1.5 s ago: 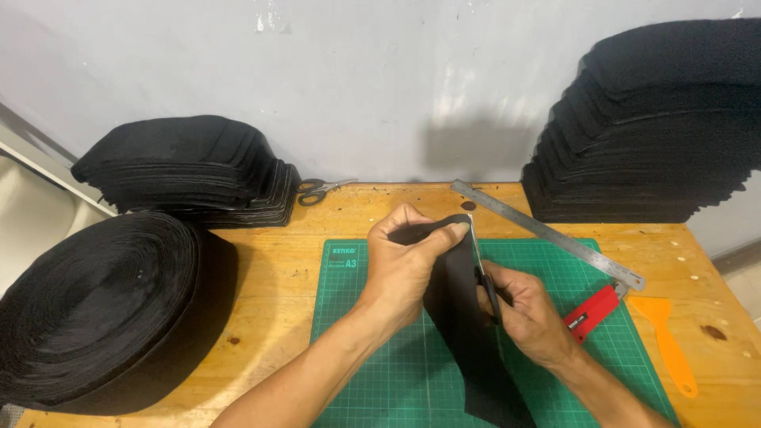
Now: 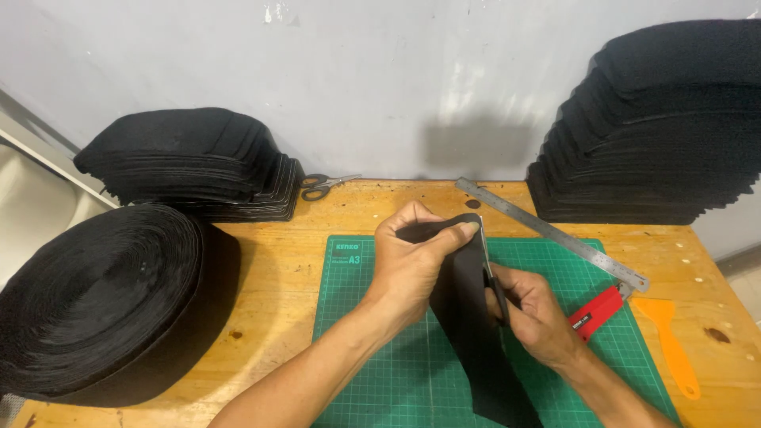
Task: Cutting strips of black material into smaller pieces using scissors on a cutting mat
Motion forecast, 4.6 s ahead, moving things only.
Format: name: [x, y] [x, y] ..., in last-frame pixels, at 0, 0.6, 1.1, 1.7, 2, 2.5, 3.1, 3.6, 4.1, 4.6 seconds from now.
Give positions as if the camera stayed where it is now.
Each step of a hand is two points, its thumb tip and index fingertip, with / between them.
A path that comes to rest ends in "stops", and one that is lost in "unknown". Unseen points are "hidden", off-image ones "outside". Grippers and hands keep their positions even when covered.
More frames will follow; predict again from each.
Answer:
black fabric strip: [472, 319] [473, 318] [475, 319] [475, 320] [451, 312] [429, 318] [424, 323] [454, 310] [466, 315] [449, 311]
black-handled scissors: [492, 275] [489, 272] [494, 270] [490, 267] [508, 263] [533, 246] [540, 235] [490, 265] [490, 275] [489, 267]
left hand: [472, 224]/[432, 240] [470, 223]/[429, 241] [474, 226]/[437, 241] [477, 229]/[438, 242] [477, 229]/[446, 229] [475, 242]/[454, 231] [475, 248]/[464, 233] [462, 214]/[430, 221] [469, 225]/[439, 233] [463, 220]/[433, 226]
right hand: [480, 291]/[469, 300] [481, 286]/[458, 288] [489, 286]/[468, 292] [481, 280]/[466, 288] [505, 281]/[487, 298] [512, 272]/[518, 240] [511, 258]/[540, 234] [482, 286]/[468, 285] [480, 286]/[452, 278] [479, 286]/[483, 309]

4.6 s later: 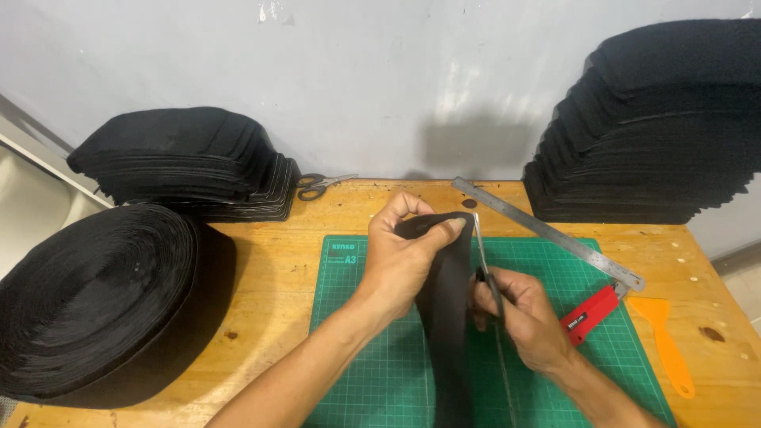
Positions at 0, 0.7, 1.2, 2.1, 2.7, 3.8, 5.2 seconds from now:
black fabric strip: [445, 311] [435, 312] [410, 308] [380, 330] [376, 332] [413, 319] [417, 314]
black-handled scissors: [485, 267] [487, 266] [485, 267] [516, 251] [533, 238] [544, 225] [493, 268]
left hand: [459, 220]/[429, 226] [464, 223]/[430, 229] [458, 229]/[422, 221] [454, 272]/[449, 243] [453, 268]/[436, 241] [456, 239]/[452, 240] [469, 235]/[455, 224]
right hand: [476, 286]/[479, 309] [477, 285]/[483, 311] [477, 289]/[481, 306] [491, 273]/[512, 248] [510, 264]/[532, 242] [516, 248]/[536, 230] [486, 292]/[474, 302]

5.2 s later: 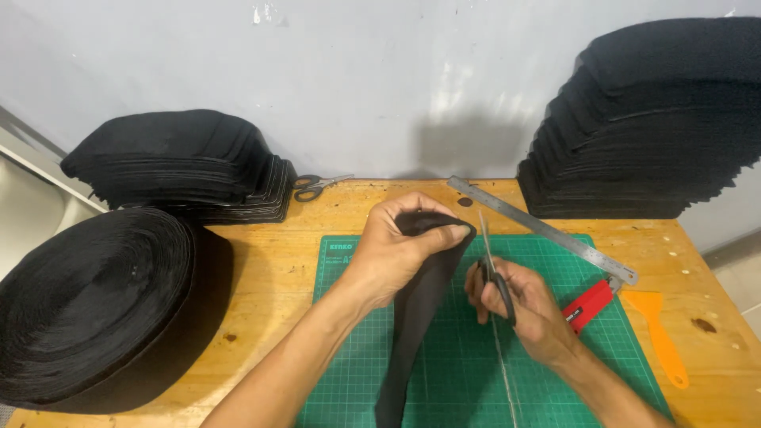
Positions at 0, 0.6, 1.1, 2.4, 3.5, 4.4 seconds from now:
black fabric strip: [416, 311] [428, 312] [431, 313] [433, 315] [421, 314] [397, 314]
black-handled scissors: [490, 264] [486, 269] [484, 269] [484, 269] [481, 271] [477, 280]
left hand: [465, 232]/[452, 222] [472, 232]/[457, 222] [471, 230]/[448, 222] [474, 233]/[451, 227] [467, 235]/[448, 226] [458, 244]/[439, 230]
right hand: [483, 288]/[472, 298] [481, 292]/[477, 309] [479, 292]/[474, 307] [479, 292]/[478, 312] [477, 295]/[476, 314] [472, 306]/[479, 323]

